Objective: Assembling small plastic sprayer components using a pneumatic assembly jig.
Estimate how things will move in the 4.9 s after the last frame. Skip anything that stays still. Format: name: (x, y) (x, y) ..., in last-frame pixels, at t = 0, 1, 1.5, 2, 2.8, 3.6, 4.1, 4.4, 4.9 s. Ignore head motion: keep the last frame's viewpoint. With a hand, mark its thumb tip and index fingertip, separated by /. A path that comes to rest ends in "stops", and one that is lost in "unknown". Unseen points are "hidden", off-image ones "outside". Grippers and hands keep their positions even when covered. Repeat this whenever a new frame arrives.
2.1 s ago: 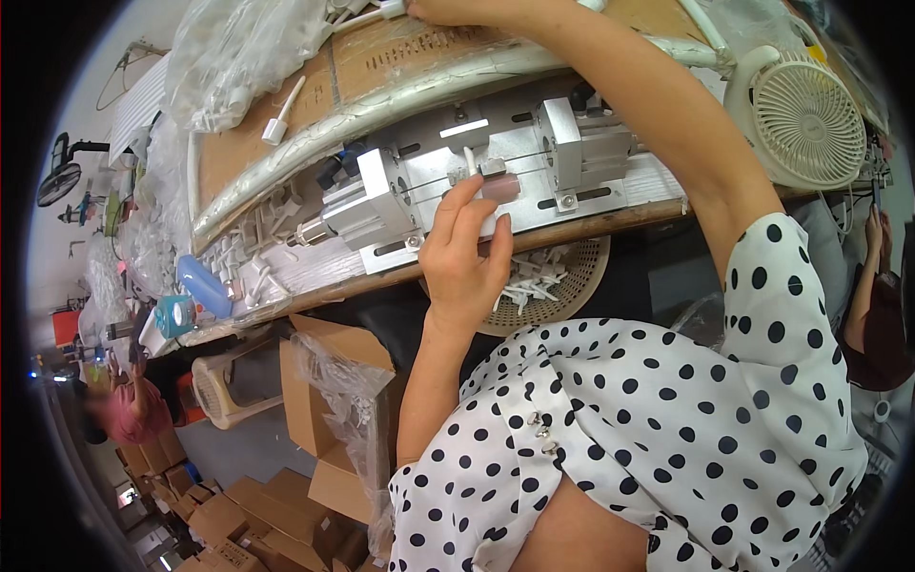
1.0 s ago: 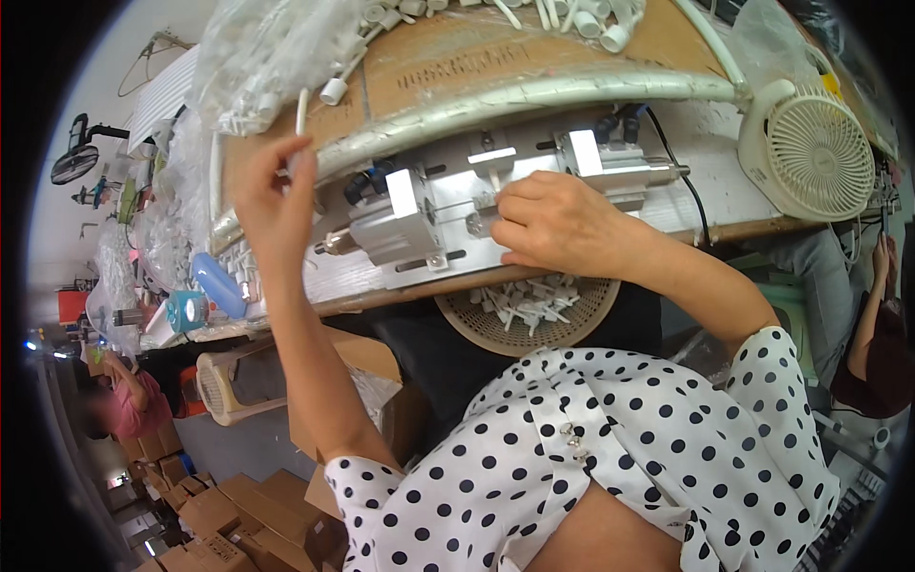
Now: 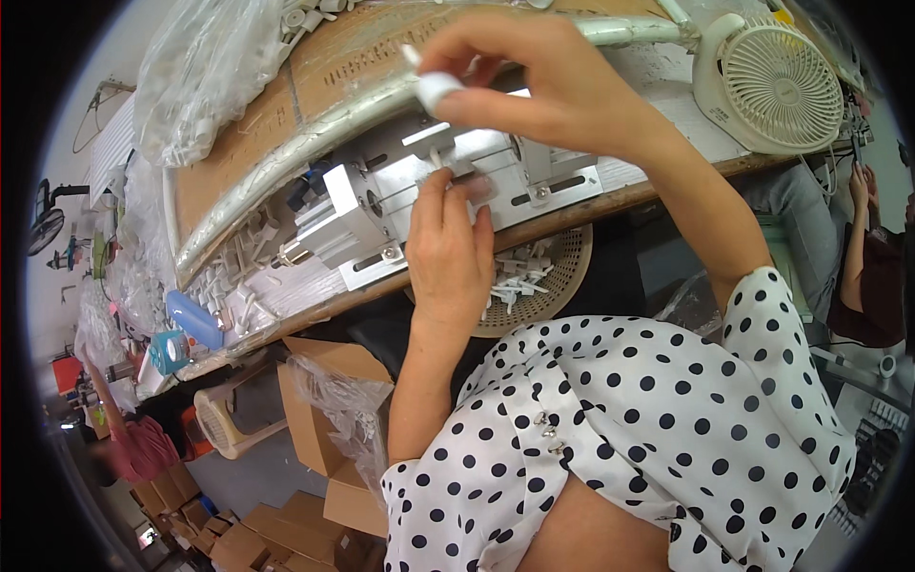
white plastic sprayer nozzle: (437, 160) (458, 239) hidden hidden hidden hidden hidden hidden hidden
white plastic sprayer nozzle: (432, 83) (448, 164) hidden hidden hidden hidden hidden hidden hidden
large clear plastic bag of white parts: (212, 71) (212, 71) outside outside outside (199, 75) stops
white plastic sprayer nozzle: hidden hidden hidden hidden hidden hidden outside (534, 73) (434, 172)
left hand: (482, 209)/(470, 187) (306, 144)/(294, 118) (304, 54)/(264, 36) (311, 51)/(249, 33) (319, 47)/(261, 20) (323, 64)/(308, 42) (364, 25)/(350, 15) (465, 40)/(440, 24) (285, 63)/(303, 65)
right hand: (445, 105)/(435, 80) (470, 236)/(459, 204) outside outside (318, 1)/outside (461, 17)/(446, 1) (501, 7)/outside (542, 118)/(515, 65) (464, 241)/(453, 212)

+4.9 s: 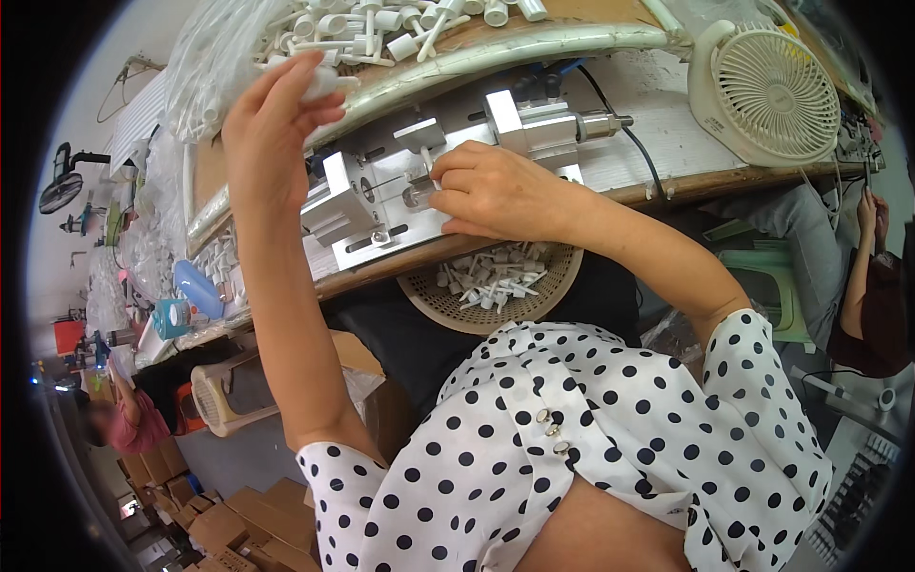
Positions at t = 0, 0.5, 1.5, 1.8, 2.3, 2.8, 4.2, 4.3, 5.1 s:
white plastic sprayer nozzle: (326, 83) (364, 209) (445, 193) (445, 193) hidden hidden hidden hidden hidden
white plastic sprayer nozzle: hidden hidden (480, 169) (436, 171) (442, 192) hidden hidden hidden hidden
white plastic sprayer nozzle: hidden hidden hidden hidden (390, 188) (432, 159) hidden hidden hidden
white plastic sprayer nozzle: hidden hidden hidden hidden hidden (494, 13) (430, 155) hidden hidden
white plastic sprayer nozzle: hidden hidden hidden hidden hidden hidden (325, 168) (361, 197) (436, 187)
left hand: (301, 58)/(318, 61) (376, 236)/(372, 201) (409, 66)/(412, 44) (417, 33)/(416, 21) (400, 210)/(390, 192) (466, 207)/(455, 183) (341, 191)/(328, 167) (380, 218)/(362, 193) (453, 213)/(445, 188)
right hand: (453, 231)/(443, 202) (436, 194)/(428, 166) (496, 201)/(486, 164) (465, 217)/(451, 195) (418, 66)/(411, 42) (492, 17)/(496, 6) (443, 239)/(418, 198) (425, 185)/(411, 161) (507, 13)/(488, 1)

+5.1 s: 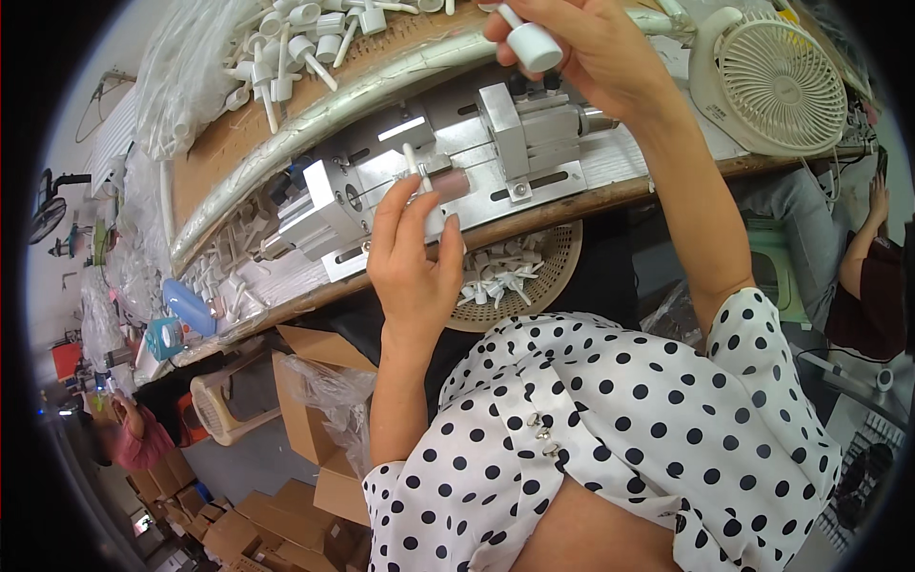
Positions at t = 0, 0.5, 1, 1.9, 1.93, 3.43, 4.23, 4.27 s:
white plastic sprayer nozzle: (425, 193) (416, 161) (467, 276) hidden hidden hidden hidden hidden
white plastic sprayer nozzle: (529, 40) (505, 129) (420, 167) hidden hidden hidden hidden hidden
white plastic sprayer nozzle: hidden hidden hidden (415, 183) (415, 184) (466, 238) hidden hidden
white plastic sprayer nozzle: hidden hidden hidden (351, 38) (346, 41) (422, 164) stops
white plastic sprayer nozzle: hidden hidden hidden hidden hidden (241, 110) (310, 202) (314, 200)
left hand: (444, 218)/(435, 193) (452, 213)/(442, 188) (307, 53)/(310, 40) (444, 220)/(427, 187) (444, 218)/(430, 186) (276, 120)/(245, 114) (323, 217)/(307, 210) (327, 217)/(312, 209)
right hand: (497, 0)/outside (503, 169)/(508, 121) (450, 236)/(445, 206) (367, 31)/(370, 21) (372, 34)/(374, 25) (450, 205)/(453, 191) stops

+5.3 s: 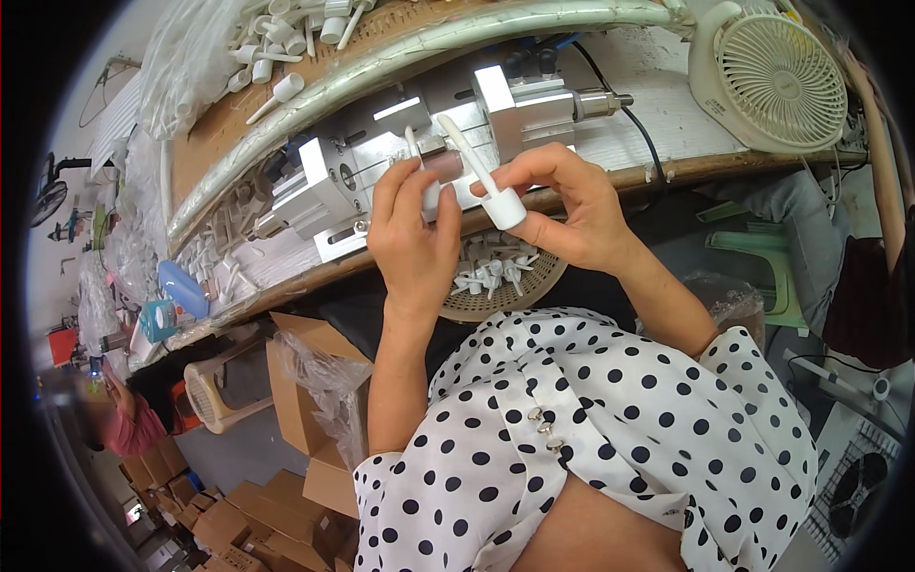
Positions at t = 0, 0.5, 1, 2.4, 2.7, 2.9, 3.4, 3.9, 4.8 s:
white plastic sprayer nozzle: (423, 174) (465, 288) hidden hidden hidden hidden hidden hidden hidden
white plastic sprayer nozzle: (486, 186) (452, 225) (442, 246) hidden hidden hidden hidden hidden hidden
white plastic sprayer nozzle: hidden hidden hidden (404, 0) (446, 101) (420, 153) (415, 142) (441, 184) hidden
white plastic sprayer nozzle: hidden hidden hidden hidden (239, 99) (280, 141) (316, 193) (398, 198) (414, 141)
left hand: (447, 194)/(432, 176) (445, 225)/(449, 218) (442, 242)/(432, 246) (286, 25)/(275, 24) (219, 99)/(230, 88) (270, 159)/(272, 138) (318, 221)/(311, 191) (418, 225)/(398, 199) (451, 190)/(439, 163)
right hand: (506, 218)/(499, 180) (475, 263)/(464, 222) (470, 237)/(460, 198) outside (461, 122)/(455, 102) (445, 197)/(453, 186) (437, 192)/(447, 185) outside (493, 78)/(478, 39)

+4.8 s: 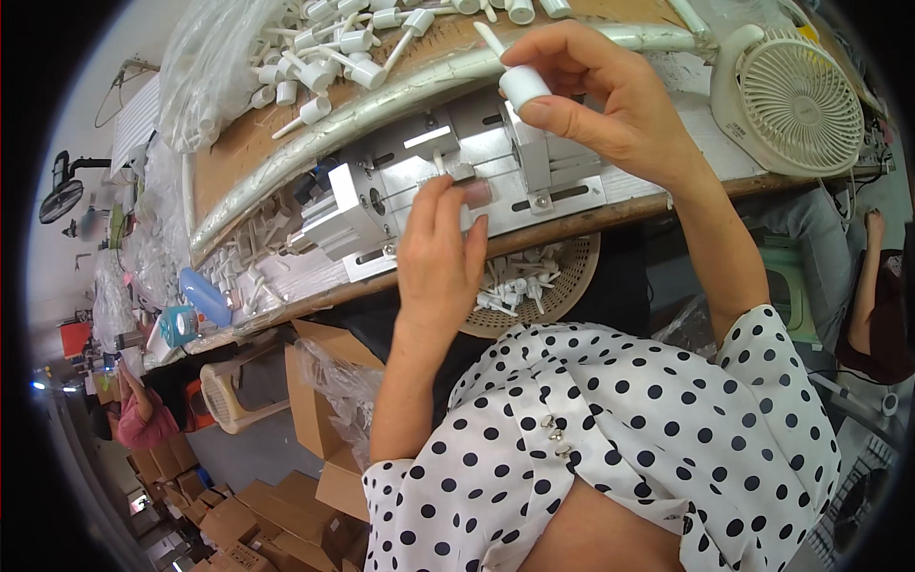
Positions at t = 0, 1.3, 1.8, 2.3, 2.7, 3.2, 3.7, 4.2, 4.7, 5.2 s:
white plastic sprayer nozzle: (515, 74) (446, 176) (478, 280) hidden hidden hidden hidden hidden hidden hidden
white plastic sprayer nozzle: hidden (378, 243) (430, 218) (439, 167) (457, 229) hidden hidden hidden hidden hidden
white plastic sprayer nozzle: hidden hidden (396, 50) (461, 42) (470, 205) (442, 166) (493, 278) hidden hidden hidden
white plastic sprayer nozzle: (307, 114) (307, 114) (307, 114) (307, 114) (304, 112) (248, 179) (436, 167) (447, 212) hidden hidden
white plastic sprayer nozzle: hidden hidden hidden hidden hidden hidden (361, 60) (489, 144) (443, 168) hidden
white plastic sprayer nozzle: hidden hidden hidden hidden hidden (310, 110) (310, 110) (310, 110) (261, 133) (445, 179)
left hand: (477, 215)/(465, 189) (399, 260)/(388, 245) (456, 246)/(442, 224) (480, 218)/(468, 193) (312, 100)/(286, 109) (257, 186)/(249, 166) (460, 230)/(467, 197) (414, 176)/(397, 151) (280, 134)/(269, 132) (466, 232)/(455, 206)
right hand: (523, 114)/(507, 72) (470, 224)/(469, 202) (420, 34)/(413, 26) (463, 40)/(450, 23) (479, 244)/(479, 208) (463, 235)/(459, 207) (371, 55)/(373, 42) (498, 163)/(481, 136) (464, 220)/(468, 209) (370, 66)/(344, 57)

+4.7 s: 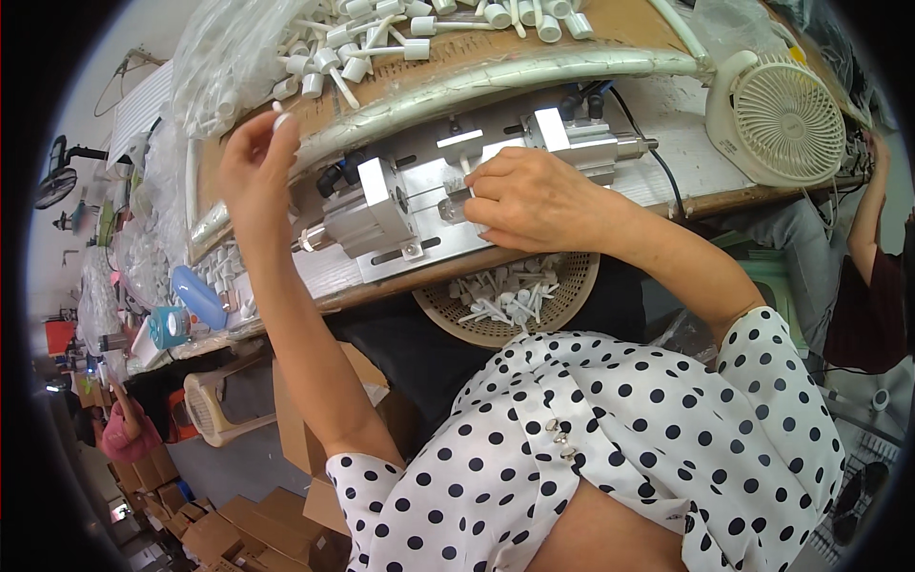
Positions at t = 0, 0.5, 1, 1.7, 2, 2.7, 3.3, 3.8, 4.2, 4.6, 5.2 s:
white plastic sprayer nozzle: (282, 122) (466, 180) (458, 162) hidden hidden hidden hidden hidden hidden hidden hidden
white plastic sprayer nozzle: hidden (370, 34) (504, 86) (467, 163) (491, 227) hidden hidden hidden hidden hidden hidden
white plastic sprayer nozzle: hidden hidden hidden hidden (357, 58) (462, 166) (502, 253) hidden hidden hidden hidden
white plastic sprayer nozzle: hidden hidden hidden hidden hidden (444, 39) (467, 170) (464, 207) (468, 221) (468, 221) hidden
white plastic sprayer nozzle: hidden hidden hidden hidden hidden hidden (336, 73) (340, 151) (412, 254) (448, 234) (437, 280)
white plastic sprayer nozzle: hidden hidden hidden hidden hidden hidden hidden hidden (486, 19) (489, 182) (466, 164)
left hand: (303, 123)/(289, 122) (485, 232)/(478, 206) (486, 222)/(481, 194) (362, 111)/(358, 96) (349, 62)/(351, 51) (489, 212)/(479, 194) (316, 76)/(333, 60) (320, 115)/(350, 121) (429, 230)/(412, 199) (444, 234)/(445, 215) (409, 292)/(430, 259)
right hand: (484, 220)/(489, 210) (397, 67)/(372, 54) (509, 102)/(499, 81) (483, 235)/(488, 207) (426, 63)/(426, 45) (441, 47)/(447, 36) (494, 230)/(480, 213) (482, 205)/(470, 186) (486, 20)/(496, 10) (508, 195)/(499, 173) (492, 216)/(492, 210)

